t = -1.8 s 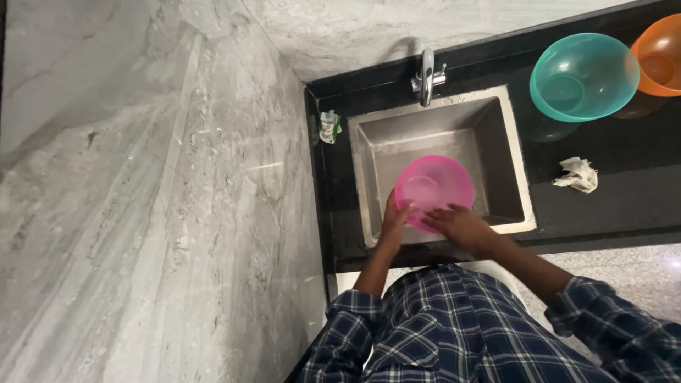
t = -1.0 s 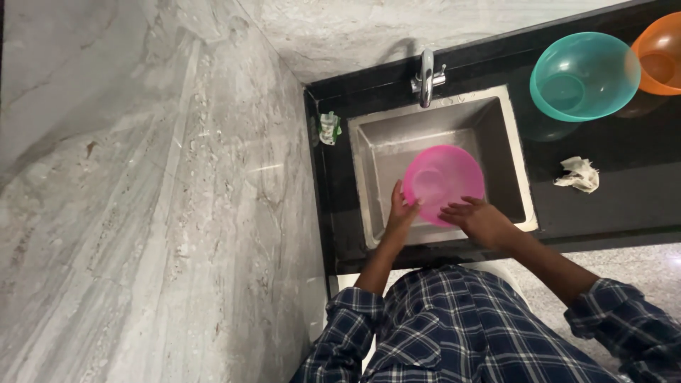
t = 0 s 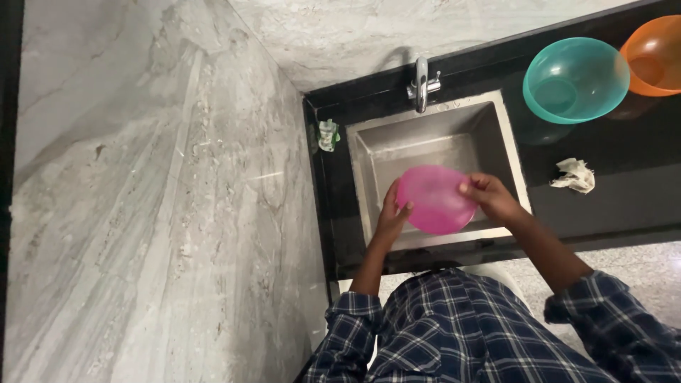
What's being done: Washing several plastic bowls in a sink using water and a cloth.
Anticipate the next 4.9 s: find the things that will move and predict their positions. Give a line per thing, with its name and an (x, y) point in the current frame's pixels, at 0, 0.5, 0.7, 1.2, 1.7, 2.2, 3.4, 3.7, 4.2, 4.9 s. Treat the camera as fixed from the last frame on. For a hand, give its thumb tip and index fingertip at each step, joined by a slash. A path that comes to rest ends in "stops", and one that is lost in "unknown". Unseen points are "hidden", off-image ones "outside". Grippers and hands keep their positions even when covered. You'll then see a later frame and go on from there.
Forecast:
pink plastic bowl: (436, 199) (426, 206) (420, 198) (410, 170) (407, 149) (412, 143) (413, 137) (416, 135) (398, 137) (418, 131)
left hand: (412, 202)/(399, 180) (393, 201)/(397, 196) (392, 199)/(394, 197) (391, 178)/(394, 178) (396, 157)/(399, 157) (398, 152)/(400, 151) (412, 131)/(407, 120) (411, 145)/(407, 130) (371, 139)/(375, 135) (393, 121)/(388, 123)
right hand: (462, 190)/(454, 190) (453, 178)/(449, 179) (431, 178)/(434, 161) (425, 78)/(429, 68) (431, 68)/(432, 69) (434, 70)/(430, 71) (419, 130)/(411, 116) (421, 110)/(417, 108) (421, 108)/(414, 117) (441, 143)/(456, 110)

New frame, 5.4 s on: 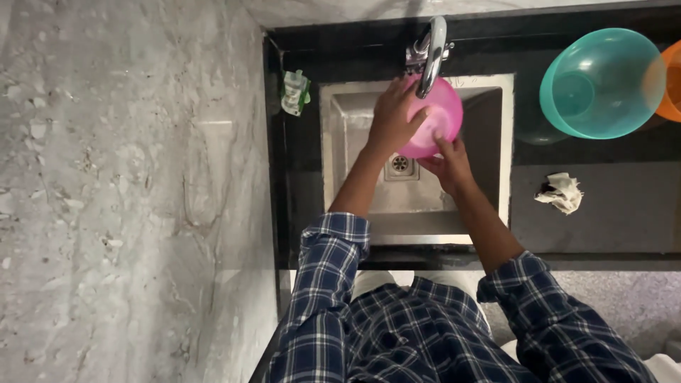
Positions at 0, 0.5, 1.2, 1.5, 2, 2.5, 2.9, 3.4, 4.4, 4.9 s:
pink plastic bowl: (430, 117) (404, 128) (417, 139) (417, 182) (417, 195) (410, 205) (397, 200) (398, 207) (403, 209) (434, 183)
left hand: (428, 107)/(418, 75) (377, 130)/(369, 120) (388, 155)/(374, 121) (392, 184)/(376, 155) (391, 194)/(375, 170) (402, 218)/(379, 185) (384, 211)/(362, 190) (380, 228)/(359, 206) (386, 234)/(359, 205) (407, 201)/(374, 169)
right hand: (438, 133)/(442, 127) (412, 155)/(444, 121) (437, 192)/(436, 178) (420, 226)/(406, 210) (420, 245)/(404, 229) (428, 212)/(420, 206) (392, 242)/(383, 232) (453, 67)/(450, 45) (458, 87)/(460, 75) (499, 174)/(477, 162)

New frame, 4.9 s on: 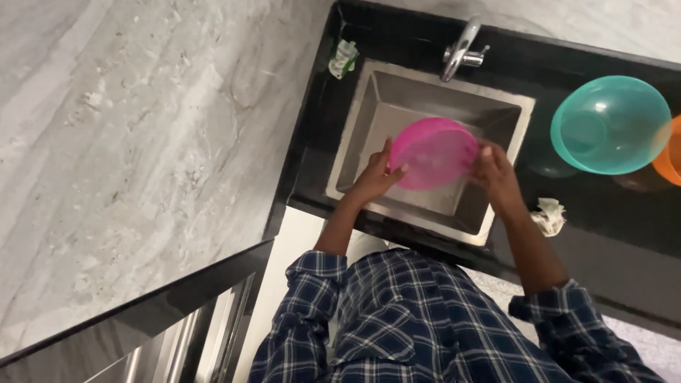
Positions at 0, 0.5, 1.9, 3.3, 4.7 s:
pink plastic bowl: (433, 154) (440, 134) (466, 204) (588, 239) (614, 252)
teal plastic bowl: (611, 124) (611, 124) (611, 124) (611, 124) (463, 159)
left hand: (405, 167)/(387, 134) (395, 152)/(393, 116) (431, 194)/(436, 176) (571, 227)/(563, 211) (425, 178)/(414, 164)
right hand: (488, 150)/(474, 144) (487, 155)/(489, 141) (514, 235)/(518, 224) (662, 270)/(655, 261) (549, 176)/(555, 163)

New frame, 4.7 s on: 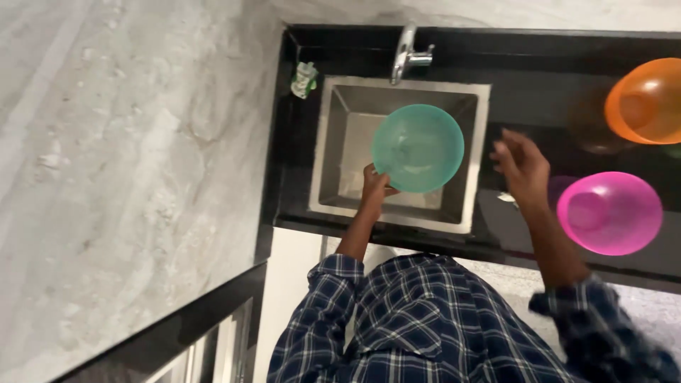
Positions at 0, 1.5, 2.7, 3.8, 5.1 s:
teal plastic bowl: (418, 148) (380, 114) (384, 133) (397, 159) (401, 159)
chrome faucet handle: (425, 57) (410, 51) (401, 52) stops
left hand: (391, 173)/(380, 162) (349, 144)/(339, 130) (352, 158)/(339, 137) (362, 164)/(355, 148) (373, 179)/(363, 160)
right hand: (499, 147)/(504, 133) (411, 45)/(408, 48) (428, 93)/(428, 87) (381, 201)/(372, 176) (376, 201)/(371, 184)

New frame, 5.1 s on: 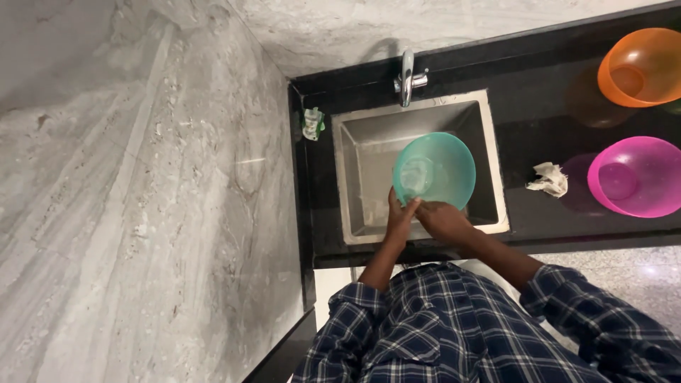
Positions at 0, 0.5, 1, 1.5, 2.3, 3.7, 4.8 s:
teal plastic bowl: (434, 173) (442, 173) (433, 181) (433, 173) (431, 175) (438, 189) (438, 179)
left hand: (416, 198)/(399, 182) (427, 209)/(408, 188) (406, 198)/(397, 185) (414, 199)/(399, 182) (406, 189)/(391, 172) (410, 197)/(395, 176) (404, 184)/(402, 177)
right hand: (423, 219)/(414, 203) (436, 222)/(421, 206) (446, 228)/(428, 204) (431, 220)/(418, 204) (432, 223)/(415, 200) (446, 235)/(425, 209) (453, 218)/(449, 208)

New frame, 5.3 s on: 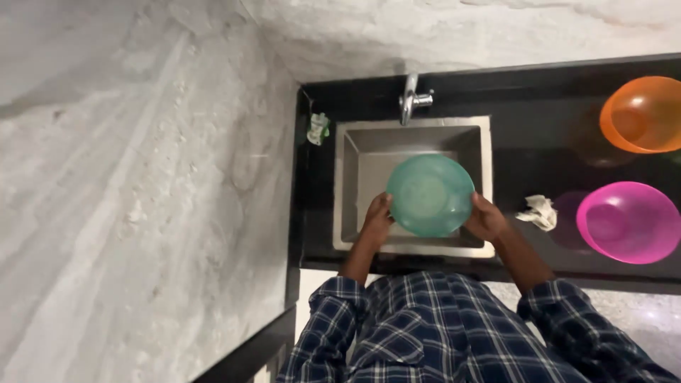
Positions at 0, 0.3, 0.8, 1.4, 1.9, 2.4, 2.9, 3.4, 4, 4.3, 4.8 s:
teal plastic bowl: (430, 195) (399, 197) (377, 181) (383, 172) (387, 175) (395, 163) (400, 148) (402, 157) (420, 143) (413, 140) (407, 149)
chrome faucet handle: (426, 99) (426, 99) (415, 89) (421, 81) (419, 79) (425, 94) stops
left hand: (388, 193)/(393, 187) (369, 179)/(372, 184) (368, 175)/(369, 177) (375, 178)/(375, 169) (379, 184)/(379, 175) (387, 161)/(387, 155) (387, 123)/(389, 131) (392, 122)/(394, 125) (416, 154)/(394, 128) (406, 153)/(387, 127) (401, 168)/(397, 118)
right hand: (472, 192)/(449, 185) (446, 177)/(450, 169) (410, 93)/(419, 77) (420, 75)/(422, 72) (422, 75)/(420, 75) (412, 112)/(412, 105) (409, 140)/(412, 117) (412, 170)/(430, 130) (429, 156)/(457, 145) (424, 156)/(448, 146) (413, 168)/(438, 122)

